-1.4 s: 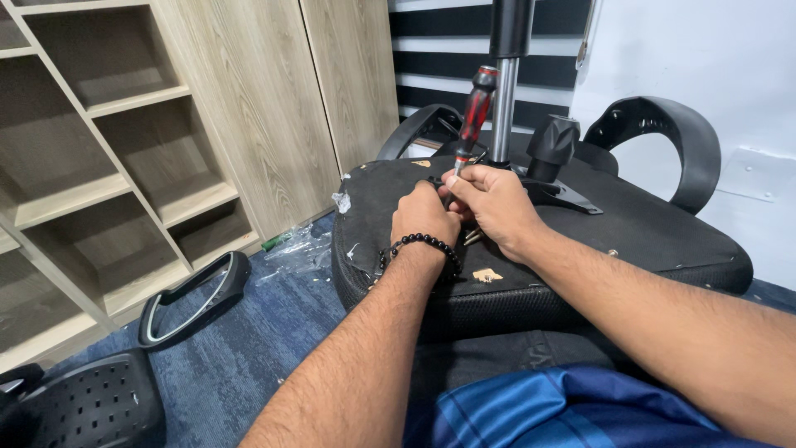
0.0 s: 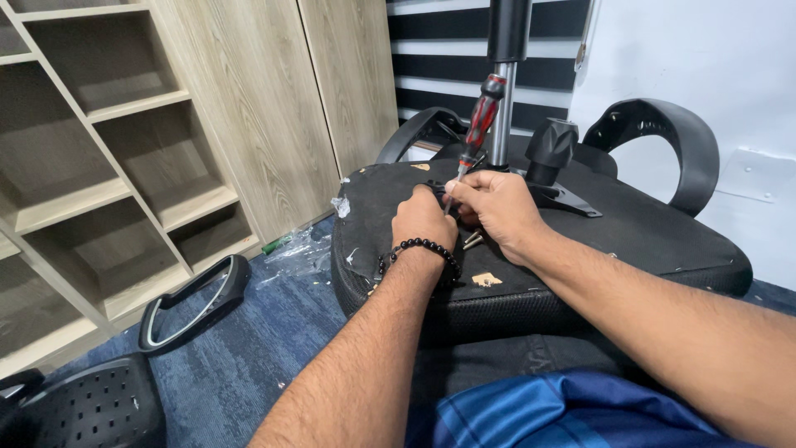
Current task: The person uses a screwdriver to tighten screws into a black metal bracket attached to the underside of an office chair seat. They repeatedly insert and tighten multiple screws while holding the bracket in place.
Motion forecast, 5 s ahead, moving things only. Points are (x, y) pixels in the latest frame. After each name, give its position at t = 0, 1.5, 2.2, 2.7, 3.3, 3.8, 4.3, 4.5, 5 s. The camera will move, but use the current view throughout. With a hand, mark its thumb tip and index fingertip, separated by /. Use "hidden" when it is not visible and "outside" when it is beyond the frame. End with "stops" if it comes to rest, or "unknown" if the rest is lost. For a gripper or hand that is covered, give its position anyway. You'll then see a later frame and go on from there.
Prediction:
red and black screwdriver: (478, 131) (472, 130) (477, 131) (458, 131) (473, 131) (464, 130) (458, 130) (465, 130) (453, 130)
left hand: (446, 216)/(427, 204) (453, 212)/(443, 209) (451, 210)/(449, 212) (451, 211)/(438, 211) (450, 213)/(446, 211) (449, 209)/(447, 207) (453, 210)/(439, 208) stops
right hand: (449, 187)/(448, 195) (449, 182)/(446, 193) (455, 176)/(449, 177) (447, 183)/(436, 189) (449, 184)/(451, 197) (448, 183)/(448, 191) (447, 184)/(439, 192) (447, 186)/(447, 191) (446, 182)/(437, 185)

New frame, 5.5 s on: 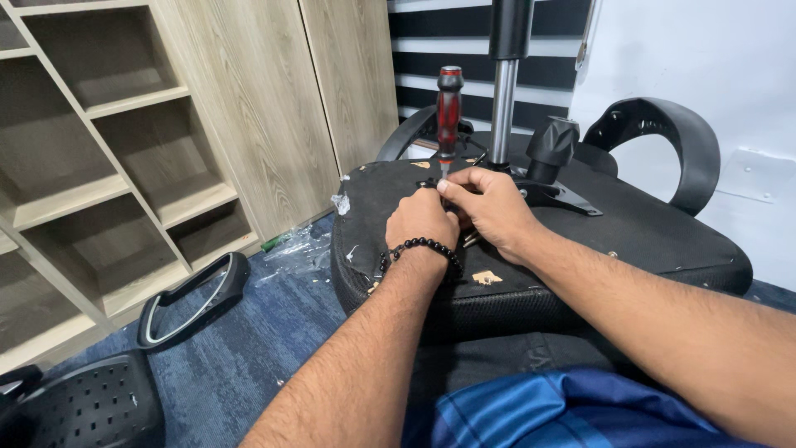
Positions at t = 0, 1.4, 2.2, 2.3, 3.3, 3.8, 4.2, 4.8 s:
red and black screwdriver: (446, 128) (479, 128) (484, 130) (484, 130) (479, 130) (525, 128) (561, 129) (563, 133)
left hand: (451, 213)/(437, 209) (449, 211)/(442, 205) (448, 212)/(442, 204) (447, 210)/(441, 207) (449, 207)/(441, 210) (497, 211)/(475, 207) (486, 229)/(485, 227) (482, 226)/(480, 225)
right hand: (443, 187)/(439, 188) (452, 182)/(453, 187) (451, 185)/(459, 186) (449, 184)/(448, 181) (449, 182)/(455, 188) (491, 163)/(493, 173) (527, 161)/(530, 167) (524, 168)/(529, 180)

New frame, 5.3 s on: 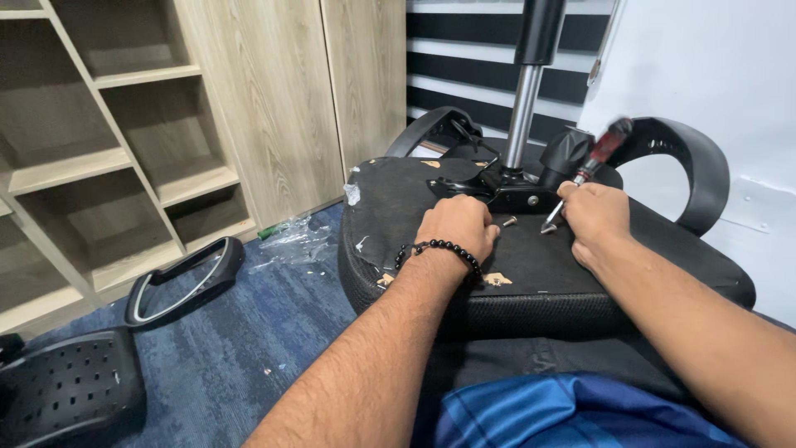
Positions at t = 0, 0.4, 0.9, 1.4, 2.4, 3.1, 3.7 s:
red and black screwdriver: (596, 159) (604, 127) (668, 162) (686, 135) (633, 169) (599, 163) (620, 169)
left hand: (495, 231)/(488, 227) (492, 217)/(484, 220) (494, 218)/(486, 217) (493, 218)/(484, 220) (491, 222)/(486, 212) (488, 222)/(483, 212) (454, 181)/(454, 162)
right hand: (559, 185)/(560, 199) (580, 168)/(571, 171) (631, 173)/(629, 190) (649, 145)/(638, 159) (606, 181)/(592, 196) (577, 188)/(564, 197) (600, 189)/(590, 192)

